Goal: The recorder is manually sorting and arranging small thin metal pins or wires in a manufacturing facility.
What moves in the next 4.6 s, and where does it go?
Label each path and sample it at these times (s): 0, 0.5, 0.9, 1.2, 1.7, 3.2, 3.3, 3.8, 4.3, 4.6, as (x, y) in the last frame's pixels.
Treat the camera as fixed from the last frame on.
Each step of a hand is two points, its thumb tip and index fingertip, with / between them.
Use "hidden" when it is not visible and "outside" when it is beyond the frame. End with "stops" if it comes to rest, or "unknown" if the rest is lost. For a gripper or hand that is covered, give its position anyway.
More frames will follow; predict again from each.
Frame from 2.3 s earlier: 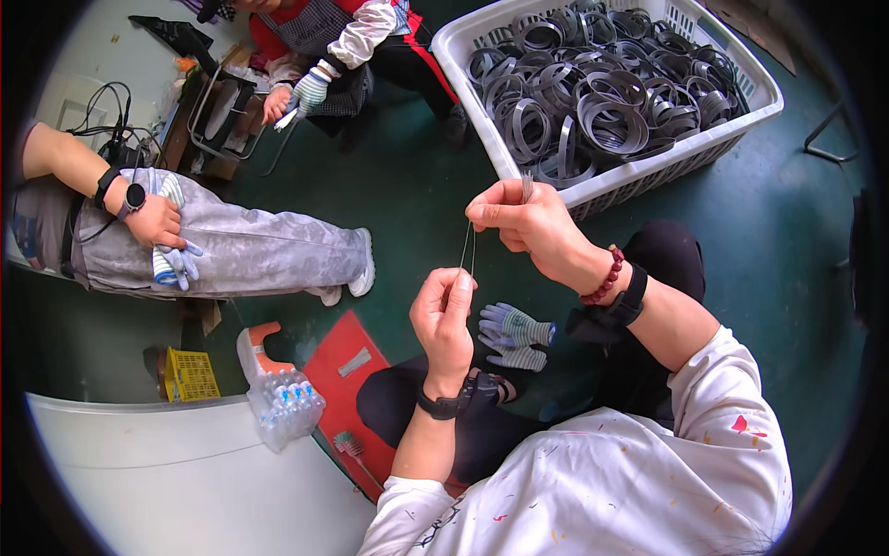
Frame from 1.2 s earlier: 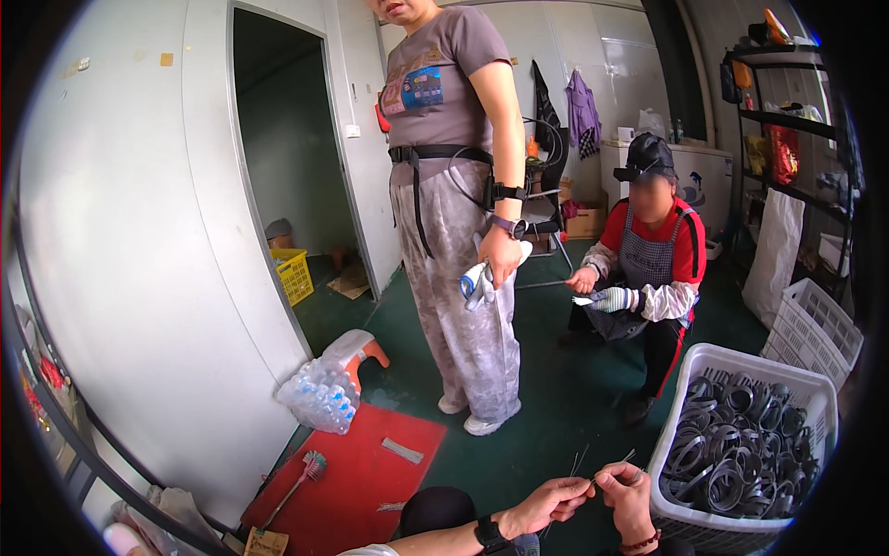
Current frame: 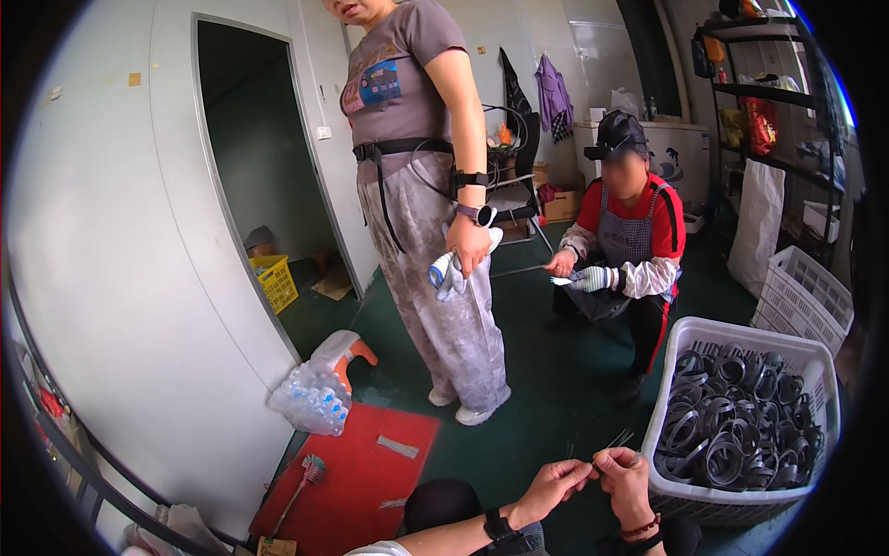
bundle of thin metal strips: (613, 448) (616, 450) (615, 447) (612, 446) (614, 448) (624, 479) (618, 479) (624, 473) (616, 476) (624, 480)
left hand: (587, 466)/(595, 475) (594, 468)/(597, 470) (593, 468)/(597, 470) (588, 463)/(598, 474) (593, 468)/(599, 468) (600, 470)/(605, 474) (601, 470)/(605, 473) (601, 469)/(603, 479) (603, 471)/(611, 477) (609, 475)/(613, 477)
right hand: (601, 454)/(599, 458) (605, 457)/(603, 461) (603, 456)/(601, 459) (602, 457)/(598, 461) (606, 456)/(603, 460) (611, 458)/(607, 463) (614, 454)/(611, 460) (621, 451)/(619, 457) stops

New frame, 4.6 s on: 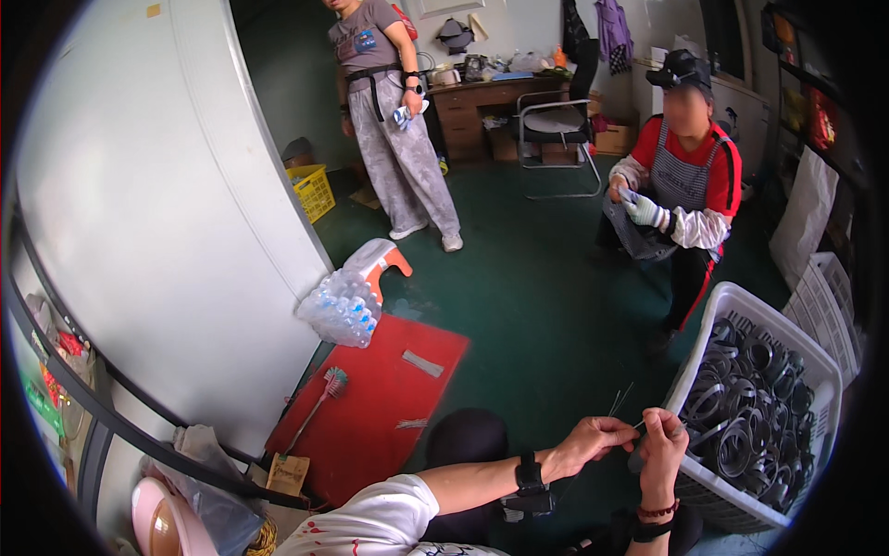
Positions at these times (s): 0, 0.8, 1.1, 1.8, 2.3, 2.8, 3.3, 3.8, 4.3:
bundle of thin metal strips: (646, 442) (651, 464) (650, 448) (660, 460) (683, 450) (666, 448) (658, 439) (623, 430) (615, 423)
few loose thin metal strips: (607, 417) (626, 437) (620, 428) (630, 434) (640, 424) (640, 445) (631, 441) (598, 431) (591, 426)
left hand: (633, 433)/(636, 436) (646, 448)/(648, 455) (641, 441)/(642, 443) (648, 449)/(649, 451) (660, 433)/(662, 435) (661, 449)/(665, 451) (652, 452)/(652, 453) (618, 435)/(614, 432) (613, 425)/(606, 424)
right hand: (654, 412)/(649, 417) (676, 429)/(671, 436) (672, 419)/(663, 422) (683, 439)/(675, 440) (713, 429)/(703, 419) (685, 432)/(671, 424) (686, 425)/(673, 428) (654, 394)/(642, 399) (644, 381)/(631, 380)

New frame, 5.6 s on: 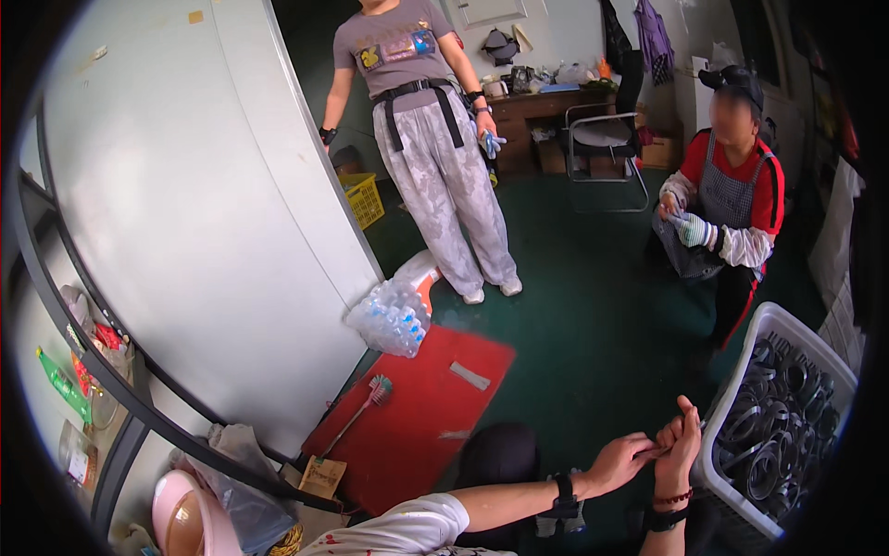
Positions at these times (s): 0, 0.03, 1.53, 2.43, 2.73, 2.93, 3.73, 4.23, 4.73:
bundle of thin metal strips: (656, 450) (656, 450) (662, 451) (665, 449) (666, 453) (666, 458) (705, 530) hidden (716, 551)
few loose thin metal strips: hidden hidden hidden hidden hidden hidden (683, 523) outside (692, 544)
left hand: (651, 454)/(656, 448) (652, 453)/(655, 447) (666, 458)/(665, 459) (669, 460)/(669, 466) (665, 460)/(661, 466) (661, 463)/(660, 464) (697, 531)/(689, 528) outside/(671, 555) (703, 553)/outside
right hand: (696, 402)/(682, 398) (696, 403)/(682, 399) (691, 421)/(677, 415) (695, 426)/(678, 419) (689, 425)/(673, 420) (687, 430)/(675, 425) (762, 493)/(749, 496) unknown

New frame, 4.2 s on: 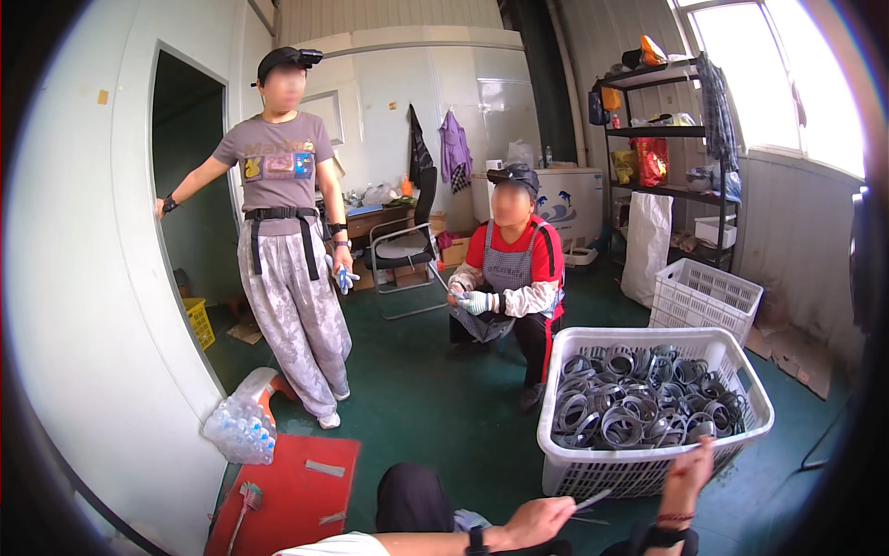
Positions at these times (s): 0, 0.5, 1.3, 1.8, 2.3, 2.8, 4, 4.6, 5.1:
bundle of thin metal strips: (694, 452) (606, 481) (615, 450) (601, 445) (593, 452) (598, 450) (590, 478) stops
few loose thin metal strips: (578, 510) (582, 493) (587, 465) (568, 449) (561, 467) (569, 458) (565, 479) hidden hidden
left hand: (579, 505)/(571, 509) (595, 489)/(597, 498) (600, 460)/(599, 471) (586, 454)/(583, 465) (580, 458)/(578, 469) (588, 457)/(596, 469) (590, 481)/(588, 486) stops
right hand: (700, 439)/(689, 448) (615, 476)/(593, 480) (622, 440)/(609, 447) (650, 424)/(637, 422) (611, 436)/(599, 442) (616, 433)/(605, 440) (618, 439)/(609, 441) (622, 434)/(610, 437) (623, 433)/(613, 445)

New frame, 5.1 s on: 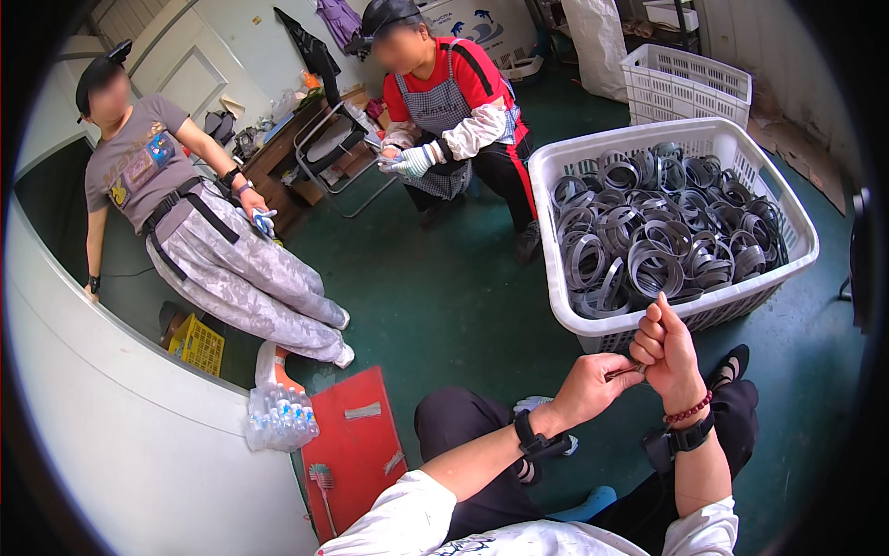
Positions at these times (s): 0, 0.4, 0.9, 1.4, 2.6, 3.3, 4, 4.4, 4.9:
bundle of thin metal strips: (633, 368) (632, 371) (629, 369) (629, 371) (627, 368) (625, 364) (626, 334) (640, 332) (658, 324)
left hand: (640, 376)/(635, 373) (641, 379)/(634, 374) (637, 379)/(632, 379) (634, 376)/(625, 373) (632, 372)/(629, 376) (634, 369)/(624, 372) (611, 357)/(613, 351) (619, 383)/(621, 377) (616, 349)/(624, 380)
right hand: (665, 292)/(657, 316) (662, 295)/(657, 319) (656, 299)/(651, 320) (658, 302)/(652, 319) (655, 300)/(648, 315) (657, 300)/(649, 314) (621, 316)/(614, 315) (607, 334)/(606, 333) (625, 321)/(622, 323)

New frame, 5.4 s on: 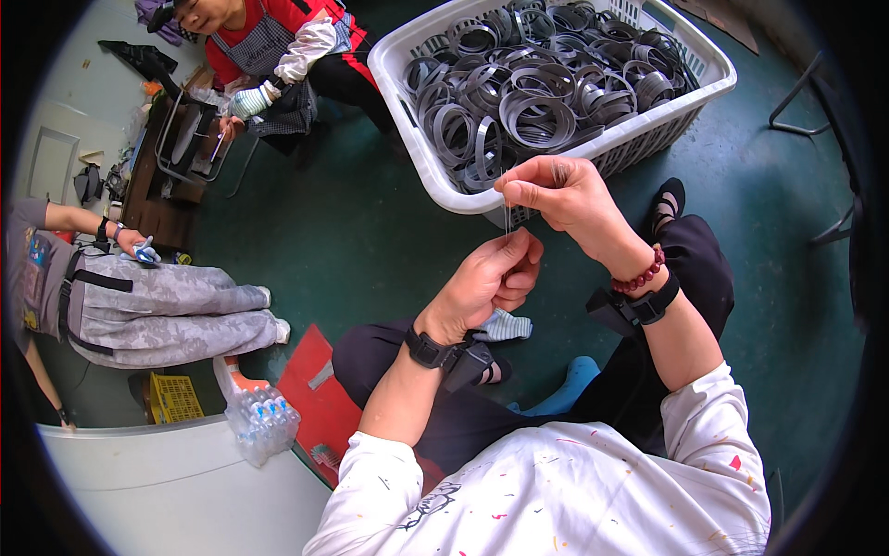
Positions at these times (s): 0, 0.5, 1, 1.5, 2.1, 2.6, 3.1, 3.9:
bundle of thin metal strips: (557, 177) (571, 178) (576, 164) (584, 169) (624, 164) (561, 264) (573, 274) (584, 182)
few loose thin metal strips: (507, 229) (519, 227) (510, 221) (514, 224) (499, 279) (493, 260) (463, 229) (517, 230)
left hand: (518, 225)/(534, 260) (539, 237)/(543, 268) (507, 216)/(525, 240) (519, 224)/(531, 247) (515, 228)/(530, 229) (465, 204)/(483, 185) (460, 205)/(474, 213) (515, 239)/(508, 258)
right hand: (508, 189)/(505, 188) (524, 185)/(522, 183) (531, 161)/(528, 157) (537, 162)/(532, 162) (581, 131)/(573, 125) (509, 231)/(501, 221) (515, 258)/(515, 254) (534, 181)/(526, 182)

